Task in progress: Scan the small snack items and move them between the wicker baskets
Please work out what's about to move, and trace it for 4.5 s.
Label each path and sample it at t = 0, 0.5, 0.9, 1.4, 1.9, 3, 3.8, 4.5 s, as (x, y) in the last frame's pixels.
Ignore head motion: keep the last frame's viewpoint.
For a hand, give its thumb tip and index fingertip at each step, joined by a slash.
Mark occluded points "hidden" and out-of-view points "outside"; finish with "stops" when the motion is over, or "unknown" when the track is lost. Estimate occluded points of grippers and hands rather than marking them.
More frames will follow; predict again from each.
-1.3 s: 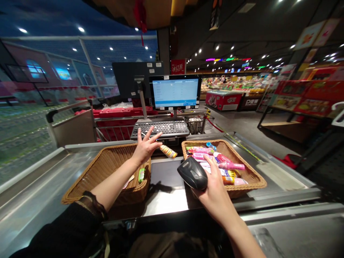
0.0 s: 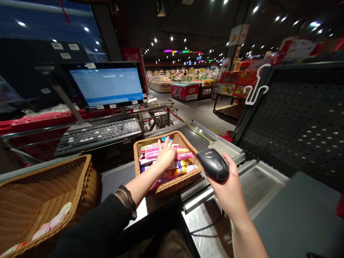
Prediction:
black handheld barcode scanner: (213, 164) (176, 166) (145, 172) (140, 172) (140, 174) (140, 169) (122, 186) (121, 186)
small green candy pack: (81, 202) (81, 202) (81, 202) (81, 197) (82, 192) (62, 172) (106, 167) (106, 168)
left hand: (172, 152)/(175, 153) (96, 162)/(101, 158) (79, 208)/(84, 198) (79, 213)/(92, 194) (80, 195)/(85, 187) (57, 180)/(61, 176) (95, 172)/(101, 166) (93, 173)/(100, 167)
right hand: (206, 170)/(221, 153) (168, 175)/(179, 153) (138, 184)/(146, 166) (134, 182)/(140, 163) (133, 182)/(141, 163) (135, 180)/(139, 169) (128, 194)/(121, 177) (129, 193)/(122, 178)

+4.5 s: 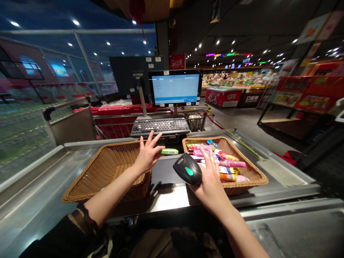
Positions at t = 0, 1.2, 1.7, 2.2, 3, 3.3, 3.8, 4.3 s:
black handheld barcode scanner: (188, 169) (299, 181) (290, 178) (220, 167) (192, 166) (190, 164) (185, 162) (187, 166)
small green candy pack: (169, 152) (228, 152) stops
pink and cream flat candy packet: (129, 177) (129, 177) (129, 177) (129, 177) (132, 173) (135, 158) (160, 149) (168, 149)
left hand: (160, 153)/(165, 150) (223, 150)/(223, 152) (216, 143)/(220, 142) (133, 160)/(136, 157) (129, 184)/(130, 179) (133, 164)/(132, 161) (154, 153)/(157, 145) (161, 153)/(166, 144)
right hand: (194, 177)/(188, 162) (291, 186)/(292, 177) (278, 182)/(298, 167) (213, 174)/(223, 152) (188, 173)/(189, 165) (189, 172)/(188, 163) (187, 170)/(185, 157) (190, 174)/(188, 160)

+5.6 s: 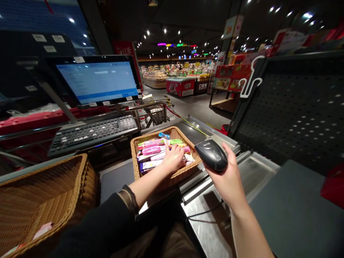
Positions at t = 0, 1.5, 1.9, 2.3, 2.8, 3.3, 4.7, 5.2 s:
black handheld barcode scanner: (211, 155) (112, 180) (115, 178) (117, 179) (119, 178) (117, 179) (137, 173) (140, 173)
pink and cream flat candy packet: (43, 230) (43, 230) (46, 236) (59, 222) (61, 216) (64, 215) (116, 155) (119, 154)
left hand: (185, 163)/(183, 155) (42, 242)/(39, 237) (48, 236)/(42, 232) (56, 234)/(63, 220) (55, 218)/(59, 209) (53, 226)/(60, 216) (108, 159)/(112, 149) (110, 158)/(114, 148)
right hand: (205, 162)/(219, 143) (111, 192)/(111, 183) (116, 190)/(114, 178) (117, 190)/(115, 178) (121, 190)/(116, 176) (119, 189)/(115, 174) (142, 182)/(137, 167) (144, 182)/(141, 167)

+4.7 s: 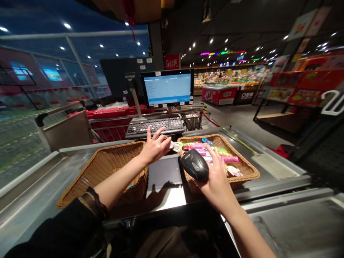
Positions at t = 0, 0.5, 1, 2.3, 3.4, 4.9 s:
black handheld barcode scanner: (195, 165) (196, 166) (195, 165) (276, 168) (235, 160) (175, 160)
pink and cream flat candy packet: (175, 146) (176, 146) (176, 145) (231, 161) hidden (223, 168)
left hand: (168, 148)/(172, 141) (170, 148)/(173, 141) (168, 147)/(172, 140) (225, 166)/(222, 161) (179, 151)/(179, 146) (102, 202)/(111, 197)
right hand: (198, 174)/(195, 160) (200, 175)/(197, 162) (198, 174)/(196, 161) (266, 171)/(283, 159) (227, 168)/(242, 147) (173, 167)/(175, 160)

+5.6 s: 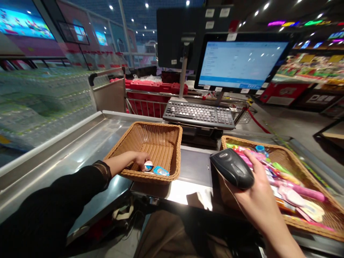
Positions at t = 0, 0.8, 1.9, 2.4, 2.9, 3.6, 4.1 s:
black handheld barcode scanner: (232, 168) (238, 171) (234, 171) (237, 172) (242, 169) (227, 178) (232, 181)
blue and white candy egg: (148, 166) (154, 153) hidden (154, 159) (161, 145) (196, 143) hidden
left hand: (142, 171)/(147, 164) (154, 158)/(157, 150) unknown
right hand: (228, 178)/(230, 165) (234, 180)/(237, 169) (232, 180)/(233, 169) (235, 180)/(236, 168) (239, 178)/(240, 167) (235, 193)/(228, 175) (241, 198)/(232, 179)

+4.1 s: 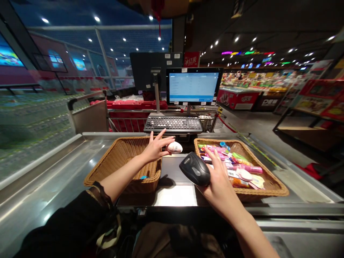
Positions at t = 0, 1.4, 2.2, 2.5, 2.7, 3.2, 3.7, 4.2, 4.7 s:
black handheld barcode scanner: (195, 169) (200, 168) (300, 184) (281, 178) (258, 171) (223, 161) (198, 162) (198, 163) (195, 161)
blue and white candy egg: hidden (178, 147) (239, 163) (240, 171) stops
small blue candy box: (143, 178) (143, 178) (143, 178) (143, 178) (143, 178) (143, 178) (148, 180) (149, 172) (149, 158)
right hand: (202, 180)/(195, 168) (207, 179)/(202, 163) (288, 188)/(300, 175) (271, 185)/(288, 166) (249, 177)/(265, 158) (217, 169)/(224, 150) (195, 170)/(196, 162) (195, 170)/(196, 161) (194, 167)/(194, 158)

